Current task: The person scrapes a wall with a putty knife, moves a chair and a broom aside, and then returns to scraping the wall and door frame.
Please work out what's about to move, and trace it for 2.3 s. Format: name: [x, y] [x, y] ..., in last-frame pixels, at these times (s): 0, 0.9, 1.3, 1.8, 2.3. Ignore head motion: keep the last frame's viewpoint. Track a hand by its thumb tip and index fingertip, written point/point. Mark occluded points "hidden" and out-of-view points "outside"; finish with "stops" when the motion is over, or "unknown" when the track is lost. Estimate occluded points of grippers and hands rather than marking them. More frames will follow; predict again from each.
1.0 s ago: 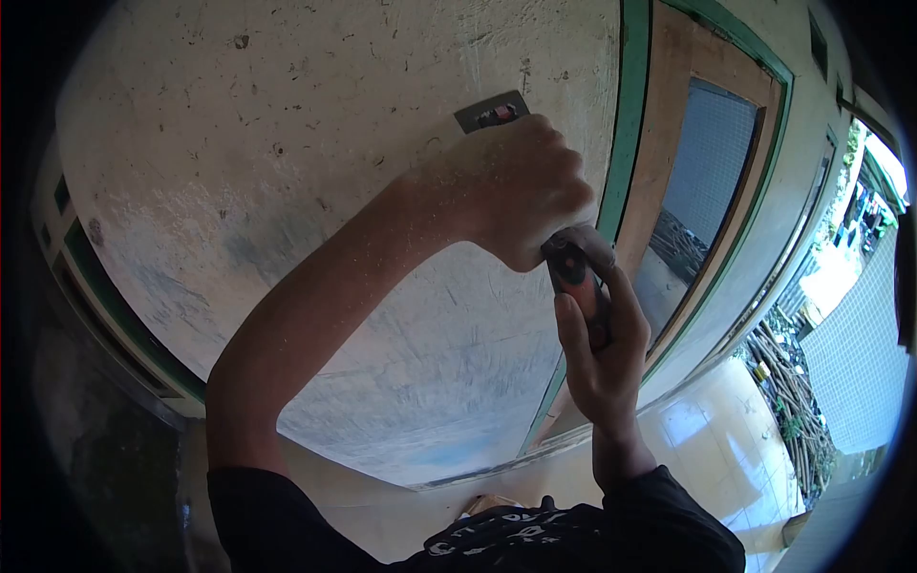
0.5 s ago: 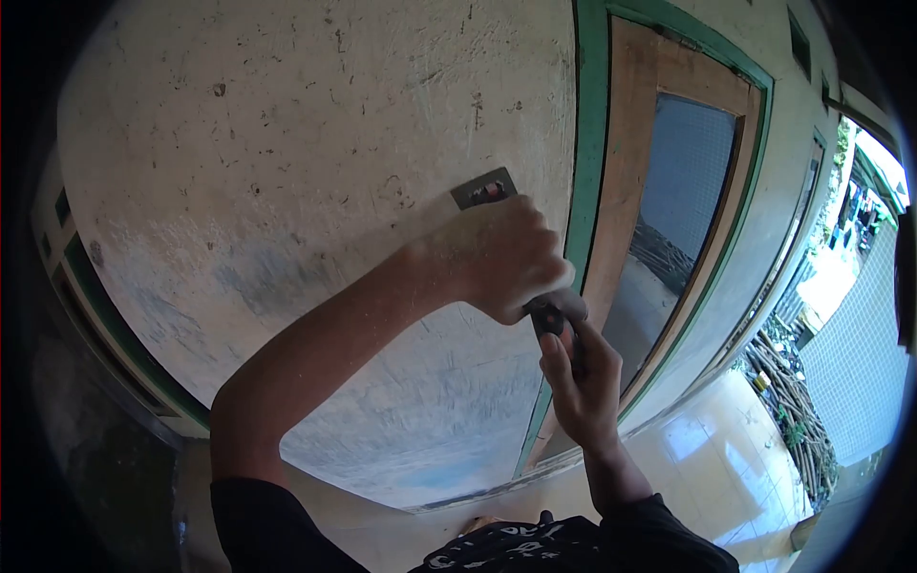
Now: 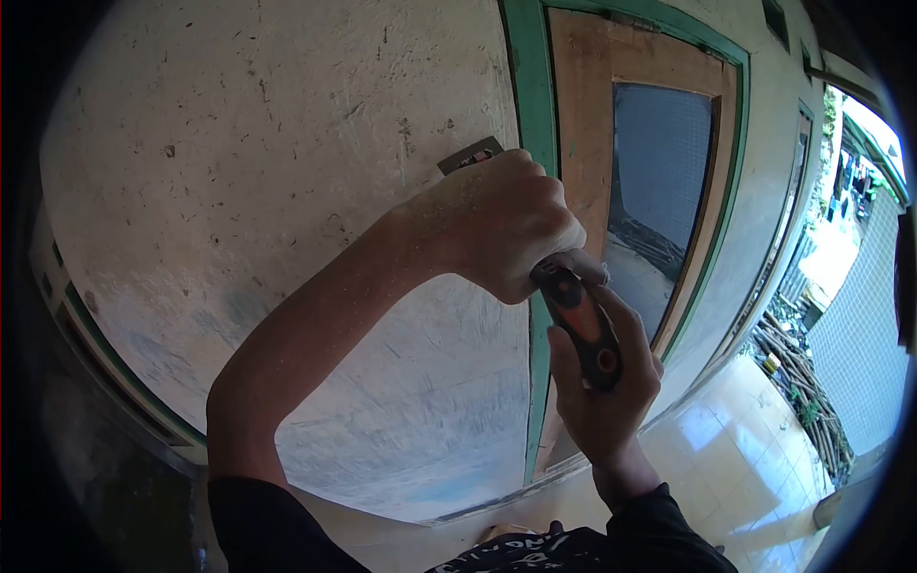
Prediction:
putty knife with black and orange handle: [542, 265] [543, 203] [548, 198] [528, 372] [515, 444]
rolled gray-brown sandpaper: [579, 266] [579, 211] [586, 202] [544, 380] [483, 441]
left hand: [529, 262]/[522, 258] [527, 204]/[523, 205] [532, 193]/[533, 188] [525, 363]/[523, 353] [477, 441]/[499, 421]
right hand: [550, 335]/[593, 283] [554, 256]/[581, 245] [565, 245]/[589, 232] [543, 393]/[546, 405] [533, 463]/[536, 470]

